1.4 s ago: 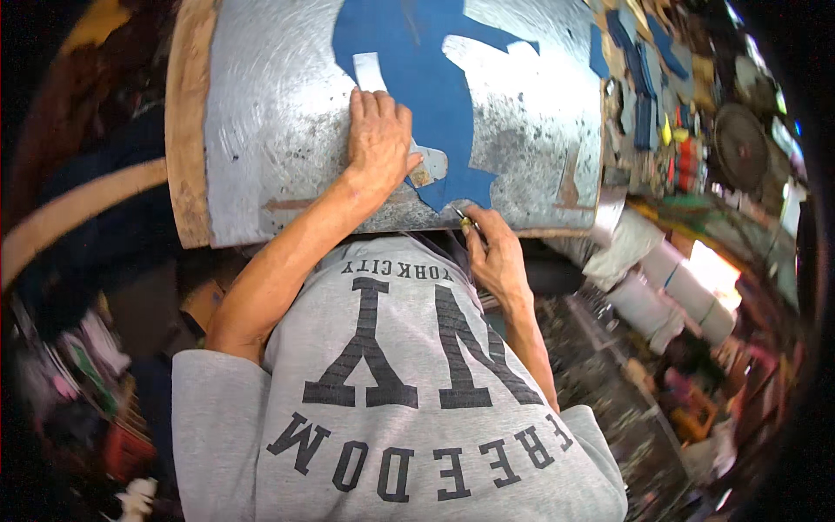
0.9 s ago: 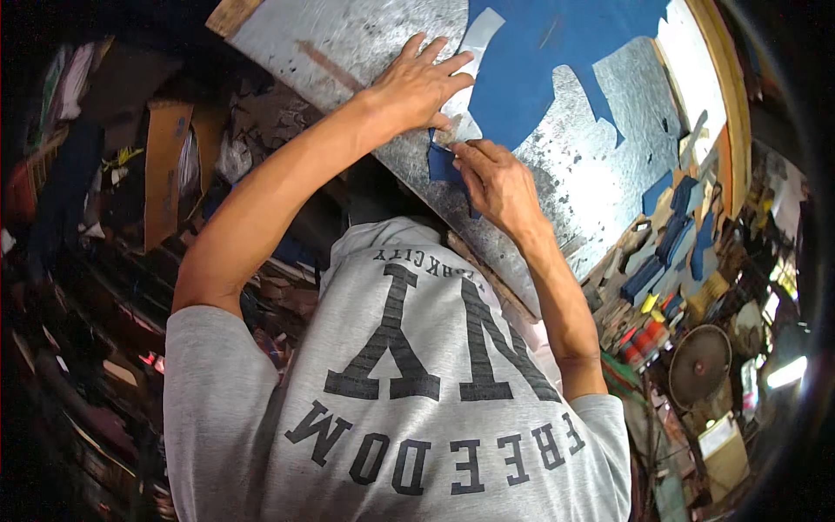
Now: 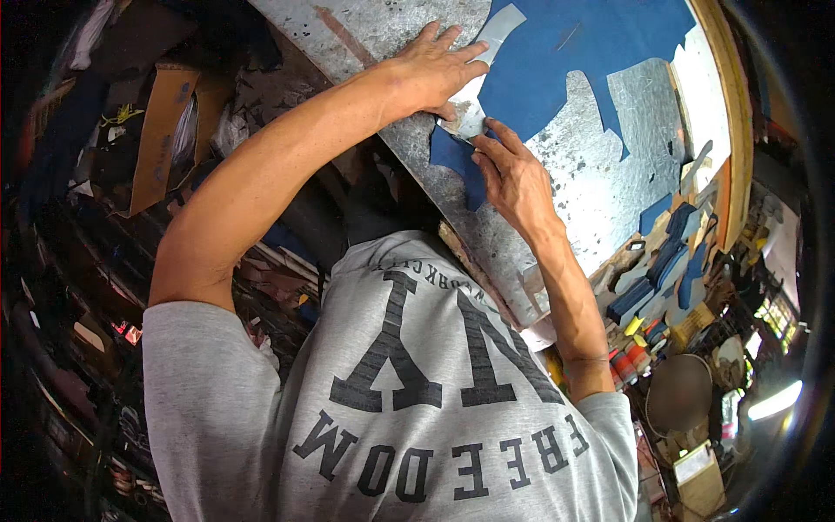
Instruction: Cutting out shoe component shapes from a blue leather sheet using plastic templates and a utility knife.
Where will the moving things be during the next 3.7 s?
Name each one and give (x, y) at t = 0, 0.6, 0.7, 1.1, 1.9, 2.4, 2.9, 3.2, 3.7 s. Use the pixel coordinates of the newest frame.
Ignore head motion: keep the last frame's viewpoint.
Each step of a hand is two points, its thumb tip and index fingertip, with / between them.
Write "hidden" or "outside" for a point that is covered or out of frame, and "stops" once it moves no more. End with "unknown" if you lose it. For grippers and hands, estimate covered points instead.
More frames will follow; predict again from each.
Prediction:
utility knife: (479, 147) (491, 150) (492, 150) (497, 149) (536, 147) (503, 132) (475, 126) (486, 135) (543, 182)
curved grey template: (478, 73) (478, 73) (478, 73) (478, 73) (478, 73) (478, 73) (474, 63) (482, 71) (541, 139)
cut blue leather strip: hidden hidden hidden hidden hidden hidden (452, 68) (470, 76) (502, 57)
right hand: (482, 157)/(479, 140) (497, 156)/(490, 143) (499, 156)/(491, 144) (508, 153)/(499, 142) (543, 129)/(532, 121) (487, 136)/(503, 113) (464, 130)/(487, 106) (469, 125)/(491, 114) (531, 177)/(538, 176)

